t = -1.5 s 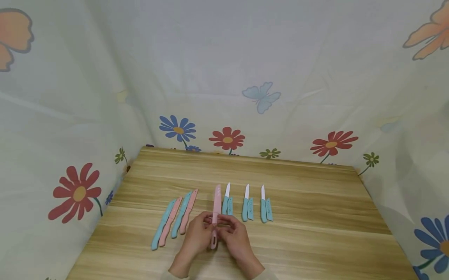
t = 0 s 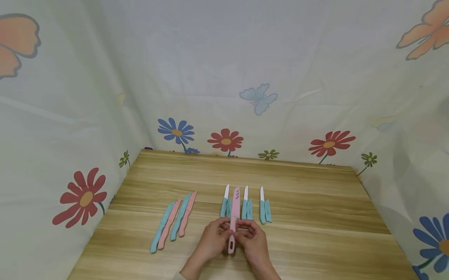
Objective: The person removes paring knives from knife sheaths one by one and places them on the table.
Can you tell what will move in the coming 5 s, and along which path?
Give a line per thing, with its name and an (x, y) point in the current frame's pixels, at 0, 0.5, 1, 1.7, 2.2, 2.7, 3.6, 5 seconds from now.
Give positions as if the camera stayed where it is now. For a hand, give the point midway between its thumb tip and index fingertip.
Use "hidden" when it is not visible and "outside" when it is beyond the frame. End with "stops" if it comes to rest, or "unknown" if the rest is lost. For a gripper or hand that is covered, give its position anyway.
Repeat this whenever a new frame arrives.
left hand: (236, 223) (237, 225) (237, 225) (237, 226) (239, 228) (241, 230) (240, 231) (242, 233)
right hand: (239, 224) (239, 225) (240, 228) (244, 212) (243, 208) (242, 208) (243, 207) (245, 204)

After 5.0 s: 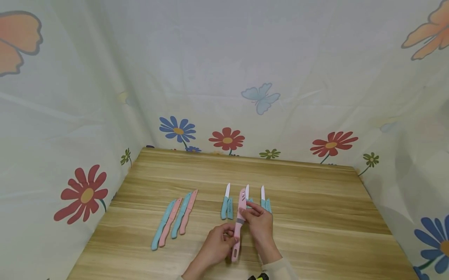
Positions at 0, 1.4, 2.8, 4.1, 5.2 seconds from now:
pink-handled steel paring knife: (239, 229) (242, 232) (240, 234) (241, 230) (250, 227)
pink slotted knife sheath: (242, 204) (248, 196) (259, 189) (256, 207) (263, 223)
left hand: (242, 232) (245, 240) (244, 241) (244, 234) (255, 227)
right hand: (245, 203) (250, 196) (261, 189) (259, 205) (265, 221)

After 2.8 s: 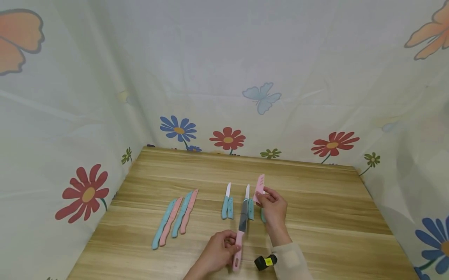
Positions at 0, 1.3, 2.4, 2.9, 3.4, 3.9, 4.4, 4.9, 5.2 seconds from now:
pink-handled steel paring knife: (241, 233) (241, 229) (251, 227) (255, 232) (259, 240) (259, 246) stops
pink slotted knife sheath: (260, 189) (256, 207) (263, 222) (266, 230) (269, 239) (268, 247) (267, 252) (265, 254) (265, 256)
left hand: (244, 241) (245, 234) (256, 226) (259, 236) (263, 246) (263, 251) (261, 247) stops
right hand: (262, 188) (259, 205) (266, 220) (269, 227) (273, 238) (272, 246) (270, 248) (269, 250) (269, 253)

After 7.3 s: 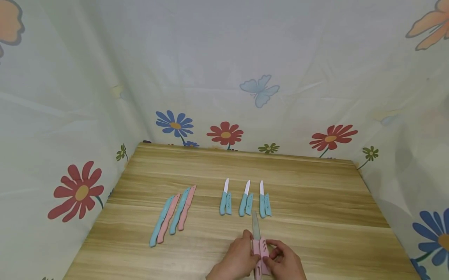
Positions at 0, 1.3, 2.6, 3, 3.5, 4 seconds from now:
left hand: (260, 245) (231, 230) (202, 215) (199, 218) (198, 221) (195, 219)
right hand: (268, 246) (236, 227) (212, 221) (207, 222) (199, 221) (197, 223)

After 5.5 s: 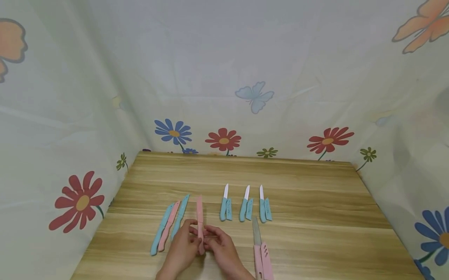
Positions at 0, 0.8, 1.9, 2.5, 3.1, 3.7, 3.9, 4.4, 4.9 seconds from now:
pink paring knife with white blade: (201, 226) (209, 230) (225, 235) (231, 236) (232, 237) (233, 240) (232, 240) (232, 242) (232, 244)
small plain pink knife sheath: (199, 208) (209, 212) (227, 216) (233, 217) (234, 218) (235, 220) stops
left hand: (205, 228) (213, 231) (228, 234) (234, 234) (235, 236) (236, 238) (236, 238) (234, 224) (234, 221)
right hand: (209, 229) (216, 229) (229, 232) (235, 233) (235, 234) (235, 236) (235, 236) stops

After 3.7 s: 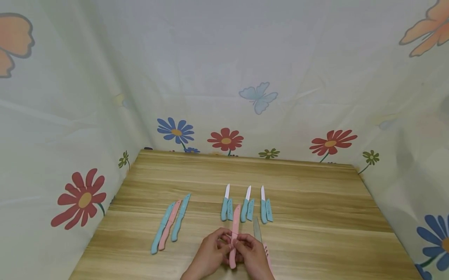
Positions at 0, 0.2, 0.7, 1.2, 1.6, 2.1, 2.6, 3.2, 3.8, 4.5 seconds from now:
pink paring knife with white blade: (234, 240) (233, 241) (233, 243) (233, 244) (233, 245) (233, 245) (233, 246) (232, 248) (232, 251) (231, 253)
left hand: (237, 239) (237, 239) (235, 224) (236, 222) (236, 222) (236, 222) (236, 223) (235, 223) (235, 221) (234, 218)
right hand: (236, 236) (236, 237) (236, 237) (236, 240) (235, 243) (235, 244) (235, 245) (235, 247) (234, 250) (234, 256)

